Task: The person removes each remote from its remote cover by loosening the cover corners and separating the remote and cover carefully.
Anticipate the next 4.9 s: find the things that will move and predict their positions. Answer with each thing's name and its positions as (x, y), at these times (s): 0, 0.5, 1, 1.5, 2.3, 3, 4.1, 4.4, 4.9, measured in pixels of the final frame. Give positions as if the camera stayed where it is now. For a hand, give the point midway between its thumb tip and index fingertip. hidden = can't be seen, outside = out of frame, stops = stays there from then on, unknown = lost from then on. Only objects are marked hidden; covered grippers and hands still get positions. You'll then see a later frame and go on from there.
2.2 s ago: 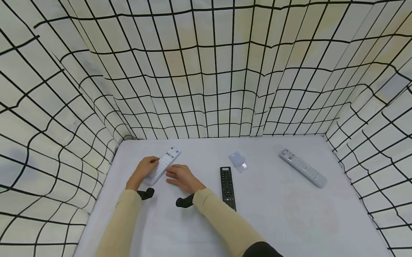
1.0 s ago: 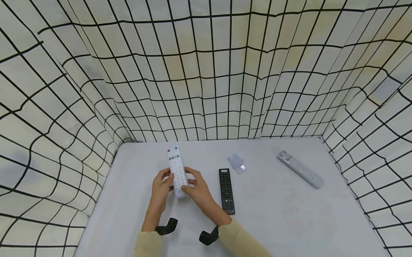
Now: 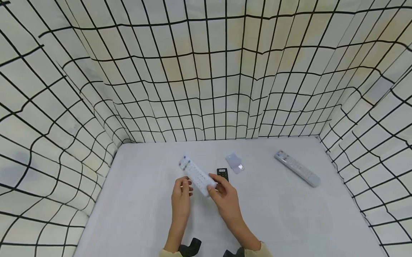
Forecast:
white remote control: (198, 176) (199, 183) (203, 189) (212, 196) (209, 193) (206, 197) (205, 205) (205, 206) (213, 217)
translucent remote cover: (198, 176) (199, 183) (203, 189) (212, 196) (209, 193) (206, 197) (205, 205) (205, 206) (213, 217)
left hand: (181, 177) (195, 186) (197, 185) (202, 186) (202, 187) (202, 190) (203, 198) stops
right hand: (199, 180) (204, 180) (205, 181) (207, 179) (206, 183) (209, 184) (211, 186) (211, 188) (208, 193)

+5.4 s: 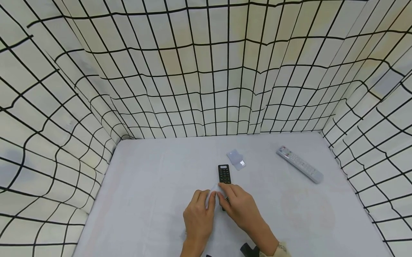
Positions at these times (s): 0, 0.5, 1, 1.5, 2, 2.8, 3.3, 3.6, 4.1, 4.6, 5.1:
white remote control: (210, 200) (207, 200) (205, 200) (204, 202) (203, 205) (210, 198) (212, 201) (213, 199) (213, 201) (212, 203) (215, 197)
translucent remote cover: (210, 200) (207, 200) (205, 200) (204, 202) (203, 205) (210, 198) (212, 201) (213, 199) (213, 201) (212, 203) (215, 197)
left hand: (205, 192) (204, 192) (203, 192) (204, 195) (204, 198) (204, 193) (208, 193) (210, 194) (209, 198) (208, 200) (210, 195)
right hand: (211, 189) (211, 189) (213, 188) (213, 188) (212, 191) (215, 188) (217, 185) (218, 183) (219, 183) (218, 185) (219, 181)

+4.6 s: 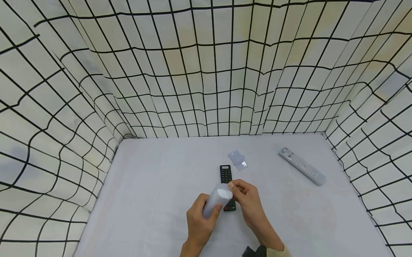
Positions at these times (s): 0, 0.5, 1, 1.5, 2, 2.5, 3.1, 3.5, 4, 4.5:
white remote control: (214, 203) (216, 198) (215, 196) (215, 196) (218, 197) (217, 196) (216, 195) (209, 189) (202, 194) (200, 195)
translucent remote cover: (214, 203) (216, 198) (215, 196) (215, 196) (218, 197) (216, 196) (214, 194) (207, 189) (201, 194) (200, 196)
left hand: (210, 200) (211, 195) (211, 193) (209, 193) (212, 194) (210, 194) (209, 193) (203, 188) (189, 186) (187, 186)
right hand: (220, 185) (221, 181) (217, 184) (220, 185) (226, 183) (224, 185) (220, 186) (208, 185) (198, 187) (195, 188)

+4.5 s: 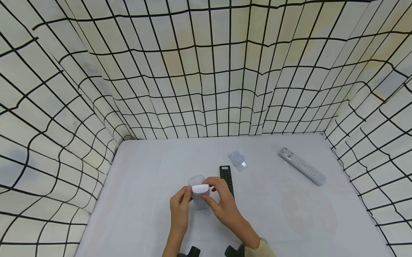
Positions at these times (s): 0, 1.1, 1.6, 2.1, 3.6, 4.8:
translucent remote cover: (199, 197) (197, 198) (196, 197) (198, 198) (199, 204) (200, 207)
left hand: (186, 186) (182, 189) (181, 191) (183, 192) (185, 200) (183, 201)
right hand: (195, 189) (197, 184) (196, 188) (197, 189) (201, 198) (200, 201)

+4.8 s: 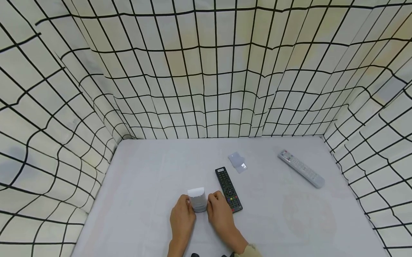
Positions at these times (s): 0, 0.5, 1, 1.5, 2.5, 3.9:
white remote control: (198, 199) (198, 202) (199, 200) (208, 196) (236, 184) (243, 179)
translucent remote cover: (200, 208) (200, 208) (199, 209) (200, 204) (217, 195) (221, 188)
left hand: (182, 202) (183, 201) (183, 200) (185, 199) (203, 196) (208, 190)
right hand: (200, 202) (200, 200) (194, 201) (198, 193) (233, 176) (241, 170)

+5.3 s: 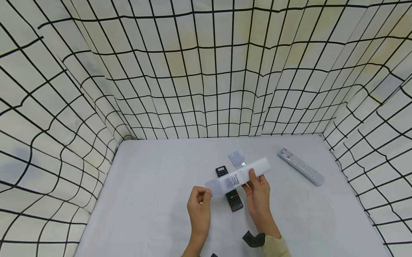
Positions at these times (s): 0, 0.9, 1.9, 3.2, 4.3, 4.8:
white remote control: (245, 176) (246, 175) (250, 175) (267, 177) (268, 182) (268, 180)
translucent remote cover: (217, 188) (216, 188) (218, 188) (202, 164) (204, 154) (203, 154)
left hand: (202, 189) (201, 191) (201, 191) (187, 165) (190, 152) (188, 151)
right hand: (242, 167) (243, 167) (246, 166) (264, 168) (265, 173) (265, 172)

